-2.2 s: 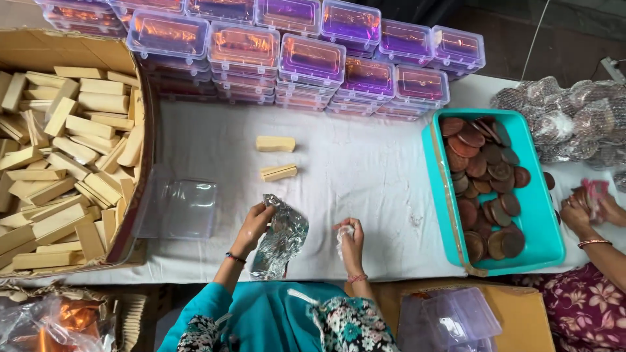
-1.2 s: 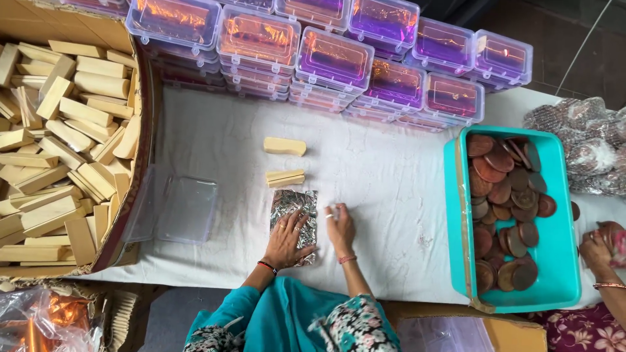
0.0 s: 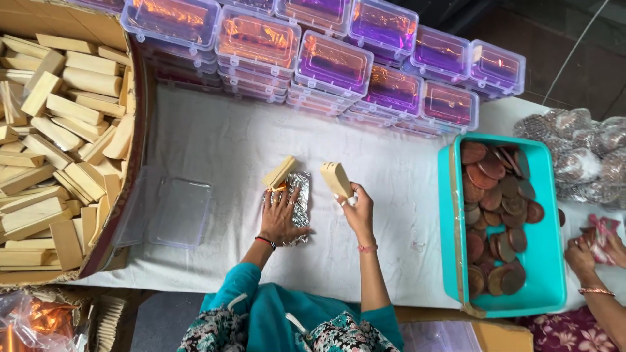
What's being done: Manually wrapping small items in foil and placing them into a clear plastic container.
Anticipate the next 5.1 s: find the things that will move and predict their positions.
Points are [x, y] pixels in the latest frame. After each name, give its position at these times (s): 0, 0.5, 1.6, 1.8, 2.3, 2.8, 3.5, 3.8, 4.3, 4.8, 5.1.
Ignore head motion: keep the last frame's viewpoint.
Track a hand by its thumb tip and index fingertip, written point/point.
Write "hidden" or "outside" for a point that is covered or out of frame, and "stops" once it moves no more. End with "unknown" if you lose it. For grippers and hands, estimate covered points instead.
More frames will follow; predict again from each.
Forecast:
orange and silver foil sheet: [294, 208] [290, 225] [294, 247] [293, 249] [294, 242] [295, 249] [292, 233] [291, 232] [292, 231] [295, 224] [295, 221]
bundle of pale wooden slats: [336, 180] [292, 206] [291, 218] [290, 224] [292, 229] [293, 231] [295, 219] [292, 220] [294, 219] hidden hidden
left hand: [314, 234]/[297, 186] [315, 255]/[308, 229] [278, 228]/[274, 205] [278, 234]/[277, 211] [278, 239]/[281, 218] [280, 241]/[281, 224] [280, 225]/[282, 212] [270, 232]/[276, 215] [274, 243]/[285, 232] [277, 233]/[282, 219] [280, 228]/[283, 220]
right hand: [338, 195]/[344, 184] [307, 215]/[307, 200] [305, 226]/[305, 206] [305, 232]/[305, 211] [306, 235]/[305, 220] [307, 236]/[306, 225] [305, 222]/[304, 210] [307, 224]/[303, 212] [305, 224]/[304, 213] [307, 231]/[306, 214] [304, 239]/[307, 215]

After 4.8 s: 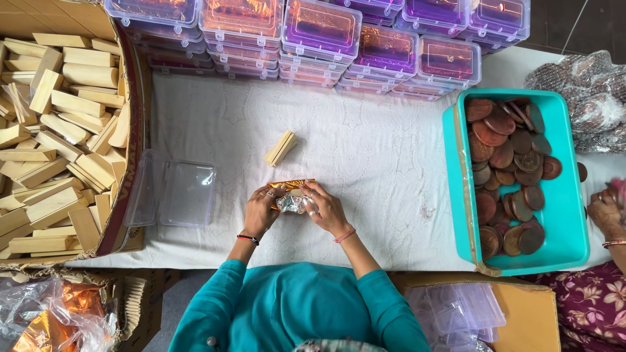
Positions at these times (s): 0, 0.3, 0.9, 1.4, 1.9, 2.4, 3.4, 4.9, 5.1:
orange and silver foil sheet: [292, 197] [293, 194] [292, 185] [291, 183] [289, 191] [289, 194] [288, 198] [280, 197] [282, 200]
left hand: [276, 207]/[280, 193] [279, 202]/[281, 194] [284, 191]/[276, 183] [281, 180]/[274, 183] [281, 187]/[275, 187] [277, 188]/[279, 187] [278, 192]/[281, 188] [270, 199]/[270, 192] [268, 200]/[270, 194]
right hand: [304, 202]/[303, 186] [304, 211]/[303, 187] [302, 187]/[307, 180] [303, 179]/[308, 187] [305, 187]/[305, 185] [310, 194]/[304, 183] [306, 188]/[307, 191] [308, 199]/[309, 191] [306, 194]/[306, 192]

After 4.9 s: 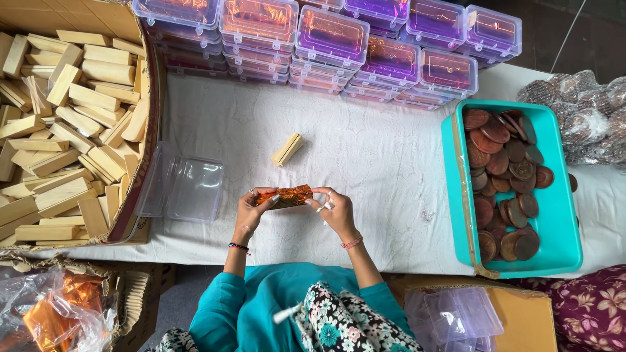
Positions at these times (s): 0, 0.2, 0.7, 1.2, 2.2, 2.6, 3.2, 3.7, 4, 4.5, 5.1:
orange and silver foil sheet: [285, 197] [287, 200] [250, 208] [231, 205] [220, 194] [212, 176] [214, 181] [216, 182] [211, 182] [217, 182] [213, 177]
clear plastic hinged container: [194, 190] [194, 190] [194, 190] [194, 190] [187, 177] [200, 181] [196, 191] [193, 192] [173, 192] [179, 190] [169, 185]
left hand: [275, 198]/[275, 191] [273, 199]/[275, 193] [228, 207]/[230, 201] [203, 205]/[206, 200] [188, 214]/[173, 198] [189, 201]/[176, 199] [183, 205]/[175, 191] [184, 204]/[173, 192] [176, 199]/[146, 181] [189, 196]/[182, 185] [188, 201]/[188, 191]
right hand: [312, 199]/[313, 191] [310, 194]/[310, 193] [268, 198]/[266, 191] [261, 182]/[258, 185] [210, 202]/[205, 184] [214, 180]/[202, 166] [218, 186]/[207, 177] [219, 187]/[207, 179] [219, 187]/[207, 181] [218, 189]/[210, 186] [209, 188]/[199, 184]

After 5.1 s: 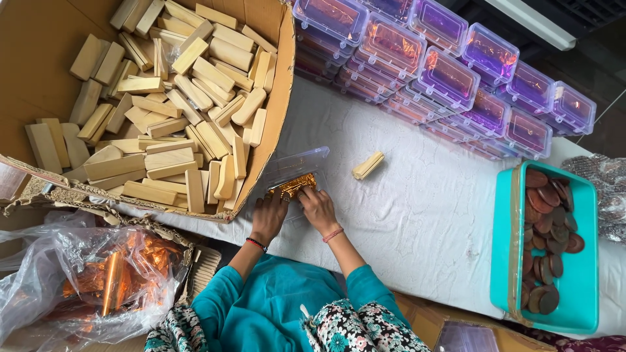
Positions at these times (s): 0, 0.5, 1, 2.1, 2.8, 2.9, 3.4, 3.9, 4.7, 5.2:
orange and silver foil sheet: [293, 186] [295, 184] [309, 181] stops
orange and silver foil sheet: hidden hidden hidden [120, 282] [178, 244] [294, 202] [360, 215] [368, 223] [383, 204] [382, 210]
clear plastic hinged container: [295, 194] [300, 196] [311, 201] [311, 201] [321, 185] [333, 193] stops
left hand: [281, 206]/[284, 198] [281, 203]/[281, 190] [279, 226]/[270, 214] [137, 298]/[115, 301] [248, 256]/[245, 254] [291, 235]/[290, 234] [365, 239]/[358, 244] [369, 243]/[359, 244] [380, 218]/[373, 197] [380, 254]/[382, 249]
right hand: [307, 200]/[299, 194] [307, 207]/[301, 199] [343, 223]/[344, 214] [334, 206]/[338, 201] [340, 219]/[354, 199] [353, 224]/[361, 209] [404, 232]/[396, 224] [383, 213]/[381, 210] [389, 208]/[388, 211] [389, 209]/[389, 209]

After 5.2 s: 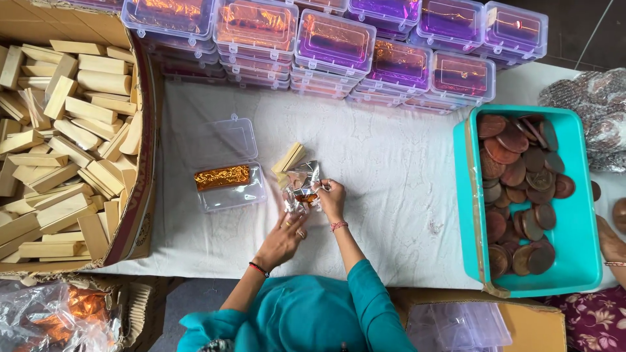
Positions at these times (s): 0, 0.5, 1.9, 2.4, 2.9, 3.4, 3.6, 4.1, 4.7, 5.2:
orange and silver foil sheet: [300, 188] [300, 183] [298, 198] [298, 197] [302, 203] [297, 205] [299, 210] stops
bundle of pale wooden slats: [289, 158] [289, 158] [286, 155] [286, 155] [305, 177] [296, 179] [298, 181] [304, 183] stops
left hand: [298, 237]/[301, 232] [301, 201]/[296, 196] [320, 219]/[311, 188] [321, 221]/[312, 189] [324, 228]/[313, 193] [304, 220]/[302, 206] [294, 201]/[292, 180] [291, 194]/[293, 178] stops
right hand: [315, 183]/[317, 184] [315, 183]/[316, 182] [296, 154]/[282, 141] [294, 156]/[286, 144] [308, 183]/[308, 169] [302, 189]/[300, 173] [303, 193]/[301, 174] [313, 197]/[313, 179] [317, 182]/[320, 171] [317, 176]/[317, 174]

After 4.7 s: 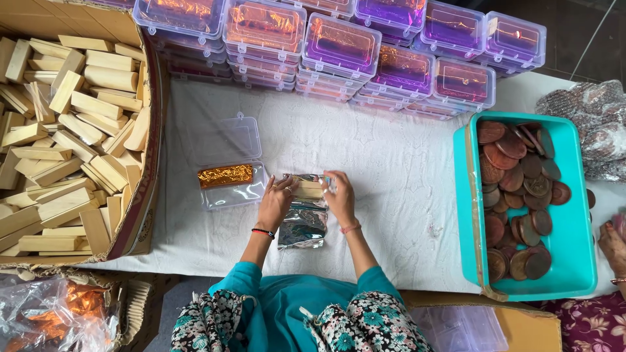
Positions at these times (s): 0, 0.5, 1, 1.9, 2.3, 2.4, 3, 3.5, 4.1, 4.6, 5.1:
orange and silver foil sheet: [304, 213] [304, 213] [303, 214] [307, 217] [308, 219] [306, 217] [306, 217] [303, 201] stops
left hand: [294, 196]/[298, 182] [293, 196]/[298, 183] [293, 196]/[298, 184] [298, 201]/[293, 170] [295, 202]/[297, 187] [296, 202]/[298, 187] [293, 201]/[297, 183] [292, 205]/[298, 184] [295, 203]/[298, 187] [282, 222]/[290, 207] [294, 211]/[292, 203]
right hand: [320, 185]/[323, 173] [319, 179]/[319, 177] [317, 181]/[317, 177] [311, 200]/[310, 188] [314, 205]/[314, 185] [314, 206]/[314, 187] [316, 205]/[314, 186] stops

